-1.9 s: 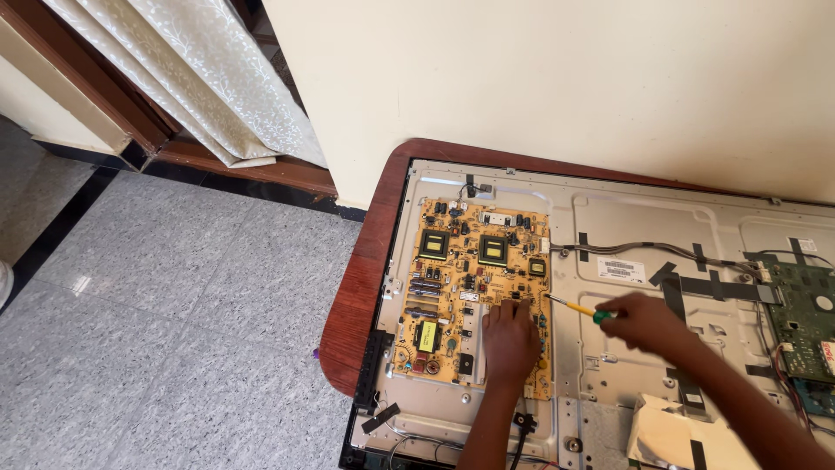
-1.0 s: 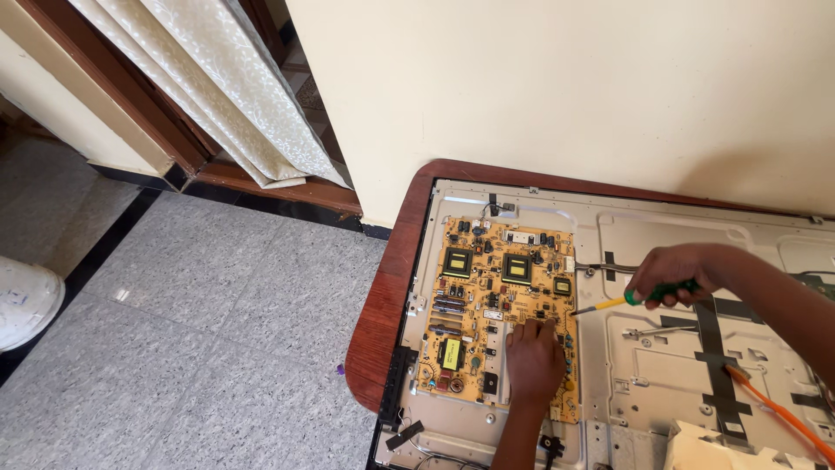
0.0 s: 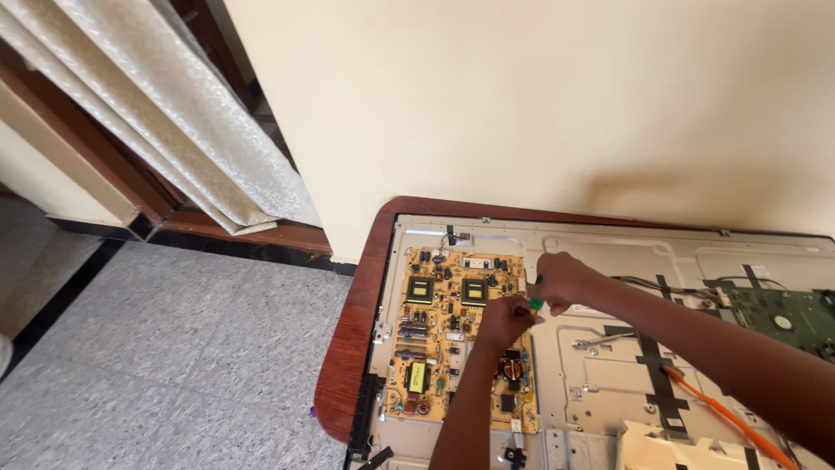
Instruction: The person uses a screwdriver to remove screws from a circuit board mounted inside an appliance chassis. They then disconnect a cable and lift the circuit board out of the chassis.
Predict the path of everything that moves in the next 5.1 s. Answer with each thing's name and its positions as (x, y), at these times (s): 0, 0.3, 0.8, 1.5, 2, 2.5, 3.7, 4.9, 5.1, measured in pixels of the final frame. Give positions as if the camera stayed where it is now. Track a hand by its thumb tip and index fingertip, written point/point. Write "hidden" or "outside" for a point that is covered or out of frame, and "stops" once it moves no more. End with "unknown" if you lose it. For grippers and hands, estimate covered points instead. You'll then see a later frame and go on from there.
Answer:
green-handled screwdriver with yellow shaft: (535, 303) (535, 305) (541, 303) (530, 299) (535, 292) (533, 296) outside outside outside
left hand: (549, 316)/(538, 308) (555, 316)/(546, 310) (558, 311)/(543, 307) (549, 303)/(542, 289) (554, 307)/(550, 290) (552, 312)/(542, 294) (596, 375)/(606, 372) (594, 426)/(593, 422) (563, 412)/(559, 396)
right hand: (527, 293)/(550, 297) (537, 305)/(545, 296) (540, 294)/(546, 284) (512, 295)/(525, 284) (531, 297)/(527, 283) (527, 305)/(518, 286) outside outside outside

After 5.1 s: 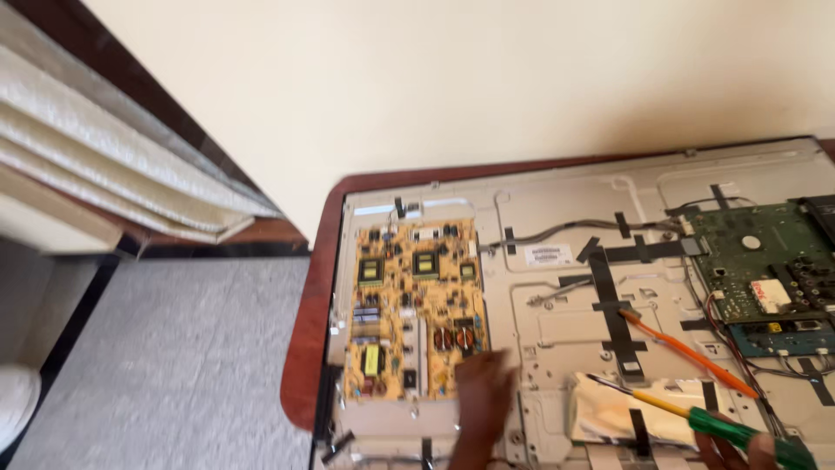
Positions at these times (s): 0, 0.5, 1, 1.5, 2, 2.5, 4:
green-handled screwdriver with yellow shaft: (699, 420) (528, 232) (490, 200) (476, 192) (481, 183) stops
left hand: (509, 370)/(504, 355) (460, 271)/(446, 239) (471, 264)/(444, 229) (467, 264)/(445, 231) (462, 195)/(465, 182) (477, 200)/(474, 188) (476, 199)/(472, 190)
right hand: (743, 410)/(746, 413) (544, 233)/(566, 225) (492, 197)/(513, 181) (475, 188)/(491, 177) (479, 176)/(495, 164) (471, 179)/(484, 163) (470, 178)/(485, 163)

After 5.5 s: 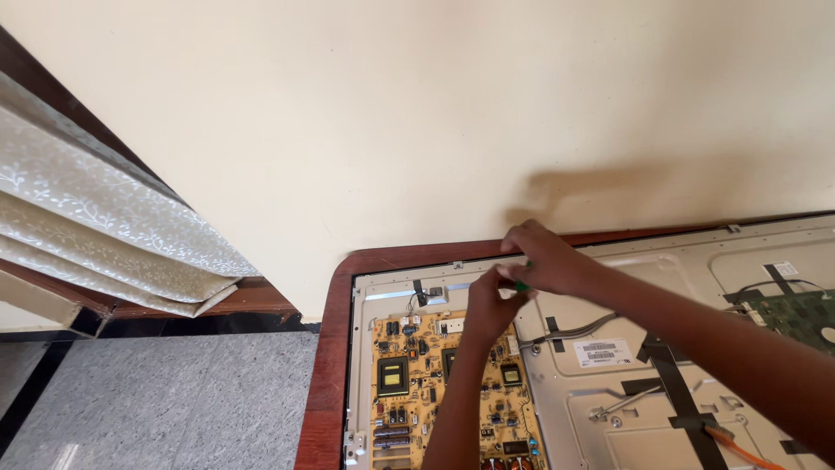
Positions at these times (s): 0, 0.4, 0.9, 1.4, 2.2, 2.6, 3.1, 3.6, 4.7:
green-handled screwdriver with yellow shaft: (522, 281) (522, 267) (506, 270) (551, 278) outside outside (400, 311) (388, 306) (375, 303)
left hand: (533, 291)/(520, 277) (527, 287)/(526, 269) (521, 293)/(511, 284) (503, 316)/(499, 313) outside outside (377, 380)/(347, 353) (398, 357)/(358, 325) (385, 310)/(381, 307)
right hand: (506, 273)/(512, 255) (509, 277)/(508, 262) (498, 276)/(502, 262) (579, 284)/(574, 268) outside outside (412, 305)/(410, 291) (390, 297)/(391, 287) (365, 299)/(378, 288)

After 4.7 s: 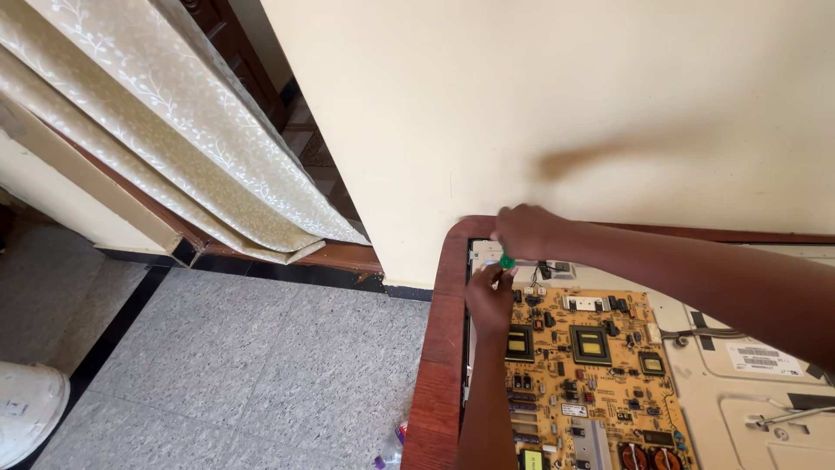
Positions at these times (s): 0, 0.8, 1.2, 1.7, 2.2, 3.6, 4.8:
green-handled screwdriver with yellow shaft: (506, 261) (491, 254) (498, 253) (493, 259) (488, 261) outside outside
left hand: (513, 271)/(506, 267) (515, 263)/(505, 253) (519, 268)/(502, 245) (511, 261)/(500, 249) (500, 256)/(488, 245) outside outside
right hand: (500, 255)/(515, 245) (496, 261)/(457, 235) (493, 260)/(450, 232) (502, 253)/(460, 234) (472, 242)/(461, 224) outside outside

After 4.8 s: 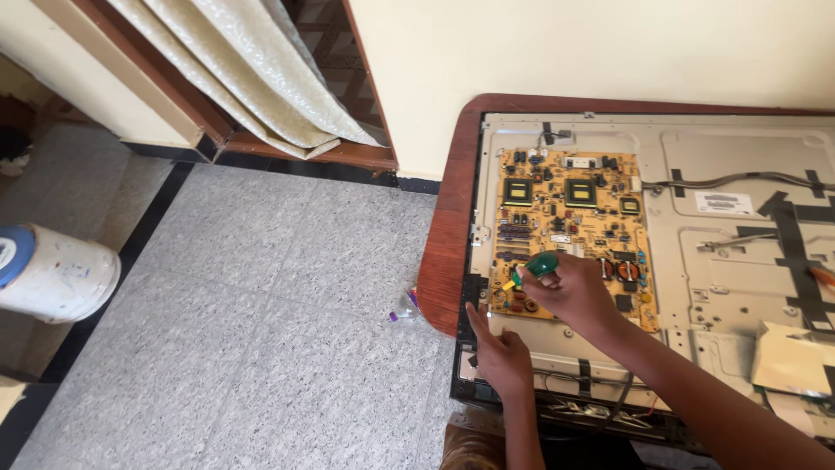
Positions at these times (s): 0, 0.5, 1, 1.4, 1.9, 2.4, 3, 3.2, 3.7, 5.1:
green-handled screwdriver with yellow shaft: (527, 273) (537, 254) (557, 277) (781, 318) (830, 330) (834, 334) (781, 395) (685, 417) (637, 356) (665, 380)
left hand: (501, 334)/(461, 306) (503, 334)/(469, 303) (497, 260)/(492, 261) (487, 266)/(488, 265) (471, 272)/(473, 264) (471, 268)/(472, 264) (500, 232)/(456, 243) (503, 238)/(462, 245) (491, 235)/(468, 254) (490, 257)/(484, 260)
right hand: (522, 277)/(537, 285) (536, 259)/(547, 269) (572, 300)/(572, 281) (811, 326)/(806, 321) outside outside (822, 372)/(794, 386) (664, 371)/(657, 385) (601, 352)/(628, 366) (622, 350)/(634, 371)

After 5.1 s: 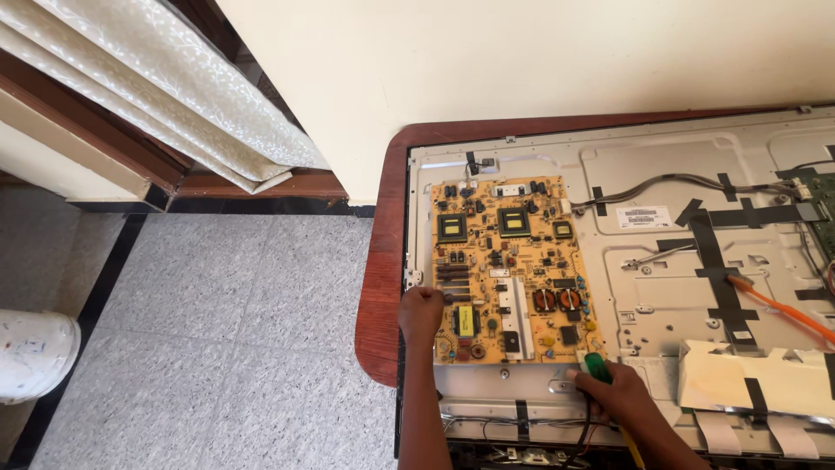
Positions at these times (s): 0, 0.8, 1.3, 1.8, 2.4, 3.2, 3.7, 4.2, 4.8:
green-handled screwdriver with yellow shaft: (611, 405) (788, 336) (783, 352) (764, 352) stops
left hand: (437, 291)/(433, 294) (435, 301)/(427, 297) (575, 385)/(554, 377) (568, 381)/(548, 373) (550, 232)/(549, 207) (554, 230)/(551, 211) (551, 231)/(550, 210) (553, 225)/(549, 212) (562, 230)/(551, 215)
right hand: (572, 373)/(588, 392) (765, 325)/(782, 316) (718, 342)/(742, 319) (624, 317)/(626, 307) (566, 225)/(562, 218) (562, 224)/(565, 223) (559, 227)/(562, 224) (559, 219)/(568, 224) (558, 224)/(569, 218)

